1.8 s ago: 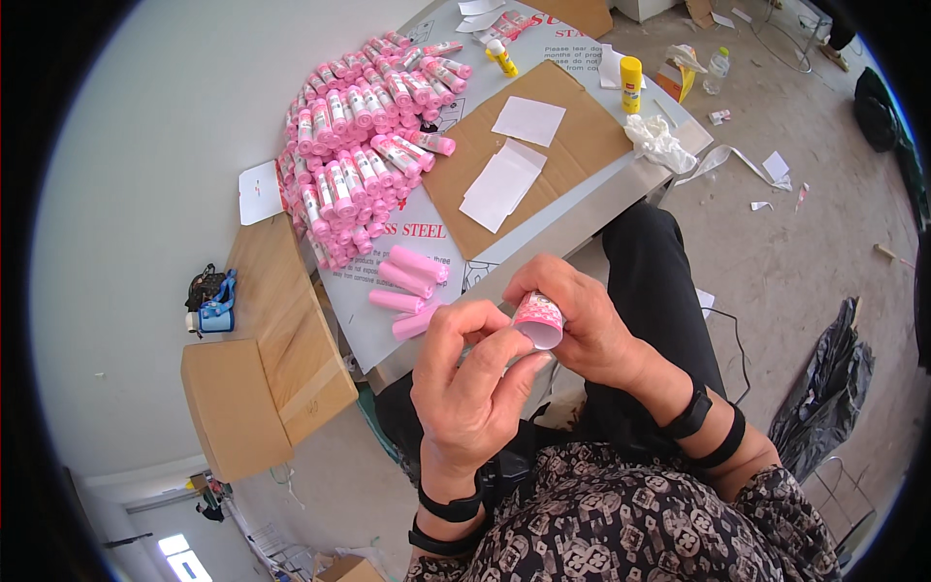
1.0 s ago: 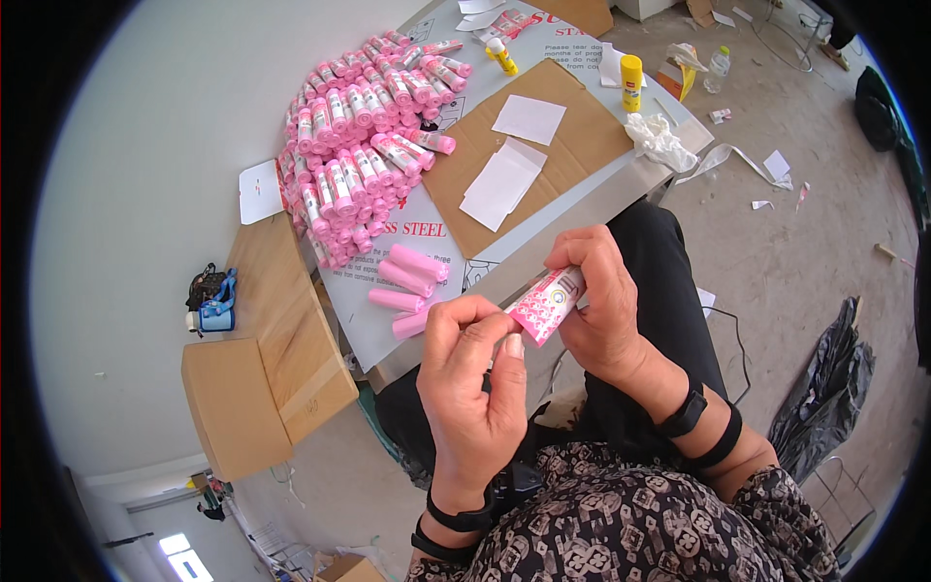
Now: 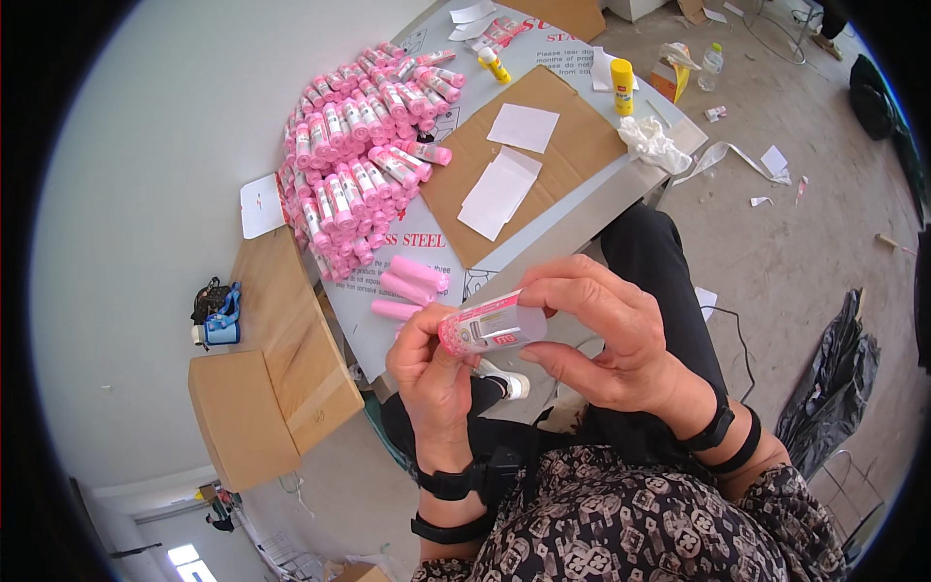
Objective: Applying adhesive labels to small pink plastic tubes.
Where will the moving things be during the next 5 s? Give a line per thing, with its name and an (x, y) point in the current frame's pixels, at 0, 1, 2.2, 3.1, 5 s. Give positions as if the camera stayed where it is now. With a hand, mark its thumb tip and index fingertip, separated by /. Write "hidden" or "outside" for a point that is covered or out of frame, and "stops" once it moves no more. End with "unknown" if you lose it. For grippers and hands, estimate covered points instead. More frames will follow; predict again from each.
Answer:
pink and white printed label: (492, 323) (494, 318) (517, 306) (510, 316) (563, 401)
left hand: (457, 334)/(461, 326) (445, 335)/(440, 332) (482, 324)/(478, 318) (488, 342)/(491, 324) (534, 369)/(533, 364)
right hand: (532, 353)/(528, 300) (546, 307)/(522, 303) (562, 290)/(567, 287) (539, 315)/(543, 300) (554, 373)/(556, 374)

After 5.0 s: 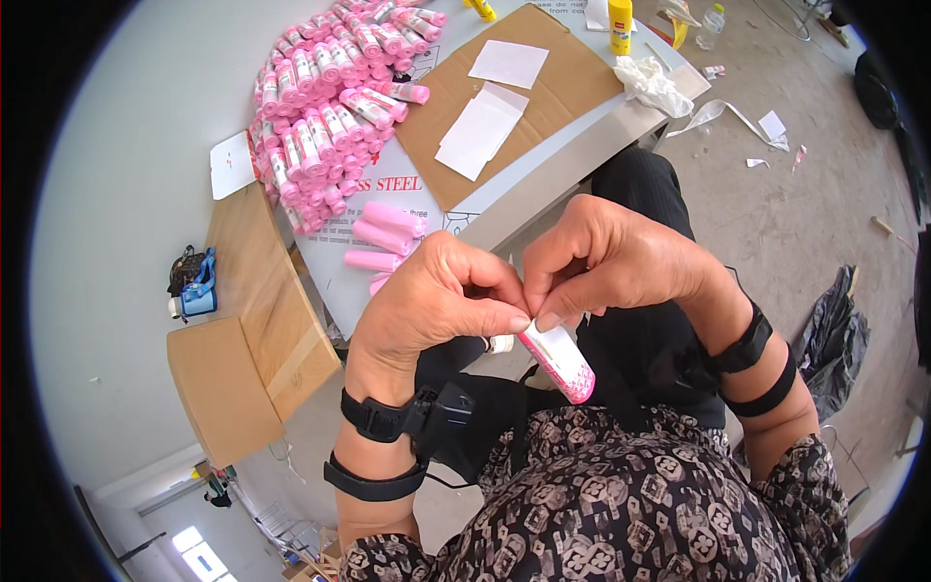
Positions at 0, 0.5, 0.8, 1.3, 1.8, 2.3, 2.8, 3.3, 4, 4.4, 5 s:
pink and white printed label: (557, 358) (562, 349) (559, 336) (551, 332) (541, 333) (537, 337) (534, 342) (532, 339) (533, 339) (529, 340) (523, 338)
left hand: (522, 320)/(520, 314) (529, 311)/(526, 313) (522, 303)/(522, 304) (516, 304)/(515, 305) (511, 301)/(517, 300) (515, 300)/(510, 305) (507, 301)/(508, 305) (509, 298)/(505, 306) (508, 299)/(506, 305) (503, 295)/(505, 302) (504, 291)/(504, 297)
right hand: (545, 324)/(548, 326) (555, 324)/(554, 319) (550, 328)/(552, 306) (553, 332)/(551, 299) (554, 326)/(544, 299) (549, 336)/(534, 313) (540, 349)/(539, 326) (551, 329)/(522, 308) (548, 353)/(521, 322) stops

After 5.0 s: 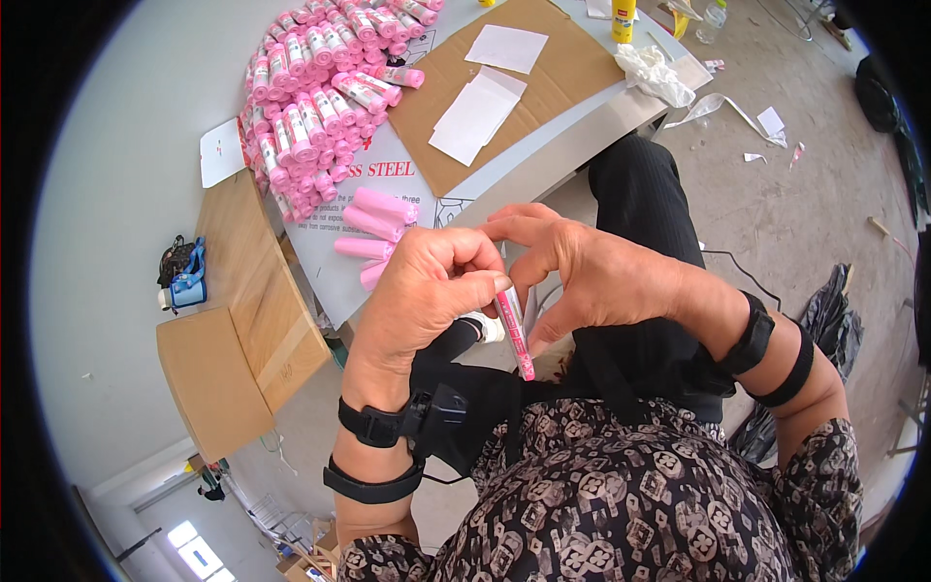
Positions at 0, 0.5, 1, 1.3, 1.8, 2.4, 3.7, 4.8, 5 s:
pink and white printed label: (519, 329) (527, 340) (525, 317) (527, 321) (522, 323) (533, 331) (524, 329) (507, 326) (512, 260)
left hand: (500, 280)/(499, 286) (506, 281)/(503, 292) (518, 285)/(516, 272) (519, 292)/(513, 282) (522, 279)/(506, 287) (531, 289)/(515, 291) (524, 281)/(503, 288) (525, 264)/(513, 275) (463, 255)/(460, 259)
right hand: (540, 346)/(519, 315) (547, 366)/(532, 338) (535, 330)/(537, 306) (538, 329)/(539, 299) (531, 337)/(523, 310) (566, 343)/(548, 322) (534, 355)/(528, 347) (532, 341)/(512, 342) (527, 256)/(509, 285)

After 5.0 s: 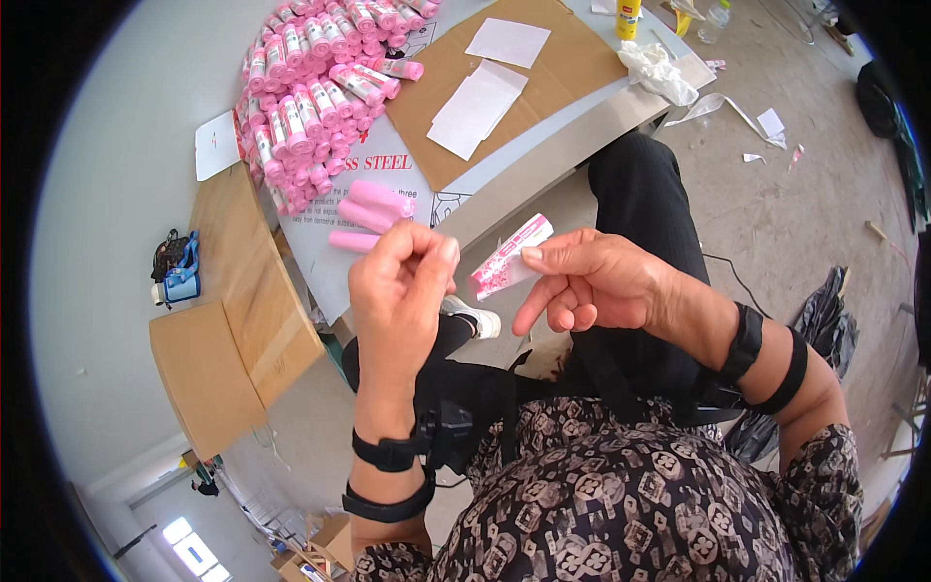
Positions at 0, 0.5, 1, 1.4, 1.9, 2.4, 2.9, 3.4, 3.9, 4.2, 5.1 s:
pink and white printed label: (511, 258) (513, 333) (495, 301) (493, 311) (491, 327) (492, 303) (494, 310) (494, 309) (509, 298) (513, 301) (514, 308)
left hand: (461, 251)/(457, 256) (516, 293)/(511, 273) (506, 296)/(501, 269) (507, 324)/(489, 285) (510, 344)/(494, 302) (463, 313)/(446, 295) (446, 300)/(454, 305) (460, 315)/(455, 315) (489, 323)/(482, 316) (478, 324)/(476, 317) (491, 335)/(495, 319)
right hand: (526, 253)/(508, 283) (518, 349)/(521, 353) (529, 336)/(506, 329) (575, 313)/(499, 333) (570, 307)/(489, 352) (540, 270)/(480, 314) (547, 273)/(476, 321) (532, 293)/(492, 347) (527, 294)/(504, 325) (523, 307)/(513, 324) (515, 337)/(506, 341)

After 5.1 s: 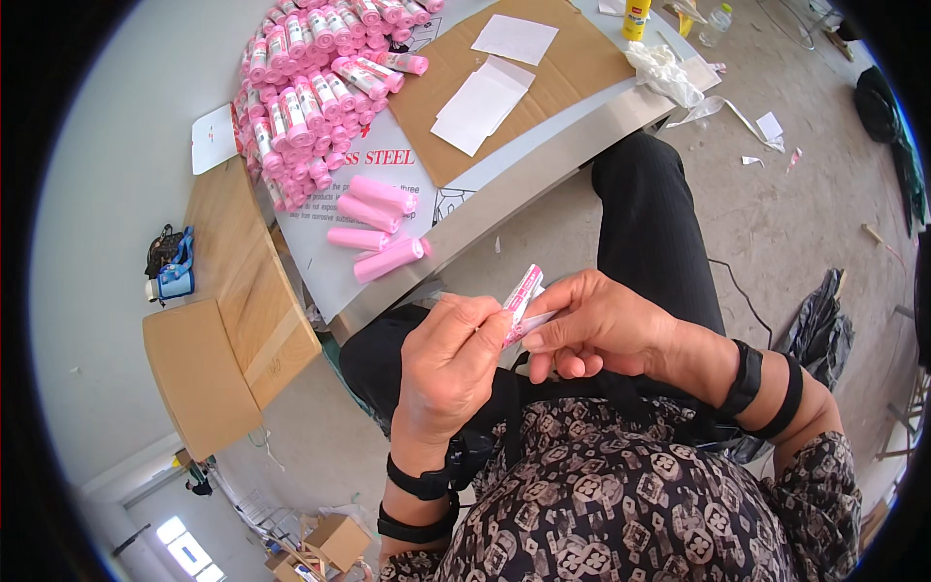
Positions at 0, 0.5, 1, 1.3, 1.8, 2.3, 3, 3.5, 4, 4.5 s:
pink and white printed label: (524, 304) (515, 312) (512, 296) (509, 291) (509, 301) (506, 307) (506, 313) (509, 326) (515, 365) (492, 362)
left hand: (500, 332)/(506, 315) (493, 323)/(495, 308) (495, 315)/(485, 310) (494, 314)/(482, 303) (493, 322)/(495, 304) (492, 343)/(491, 332) (495, 351)/(495, 348) (501, 345)/(503, 328) (502, 360)/(495, 345) (487, 340)/(486, 328)
right hand: (525, 333)/(515, 338) (532, 316)/(533, 316) (523, 322)/(531, 317) (530, 288)/(533, 297) (551, 312)/(522, 304) (549, 355)/(542, 343) (553, 376)/(552, 354) (547, 357)/(542, 333) (527, 338)/(507, 323) (525, 329)/(519, 328)

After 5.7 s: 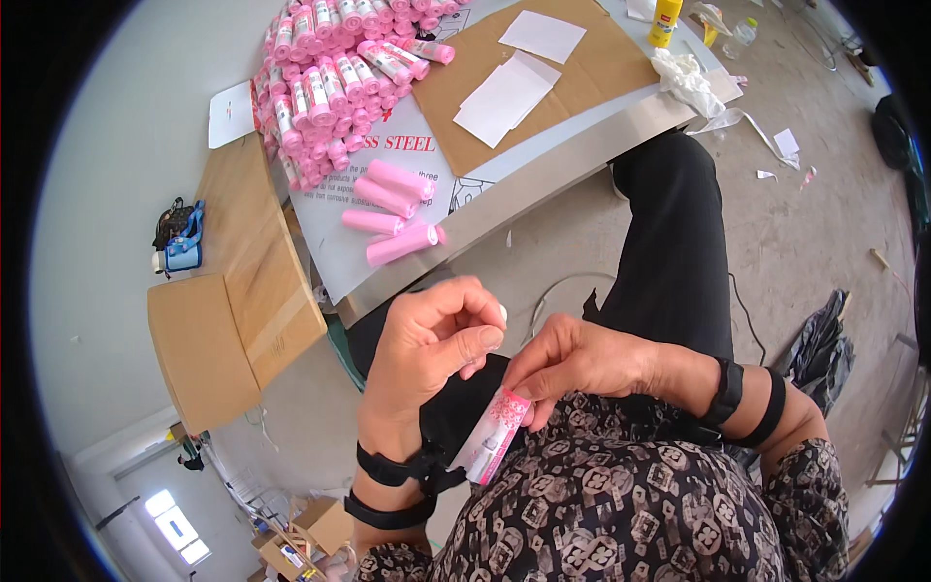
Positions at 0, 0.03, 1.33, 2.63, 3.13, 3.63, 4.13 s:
pink and white printed label: (492, 436) (494, 436) (505, 344) (539, 402) (544, 393) (535, 327) (542, 310)
left hand: (496, 332)/(493, 329) (491, 334)/(489, 331) (488, 345)/(485, 328) (545, 353)/(548, 330) (557, 373)/(564, 329) (559, 351)/(540, 290) (550, 332)/(540, 291)
right hand: (511, 389)/(501, 397) (515, 390)/(504, 399) (553, 337)/(542, 322) (572, 368)/(564, 359) (581, 360)/(584, 354) (578, 311)/(578, 302) (577, 304)/(579, 301)

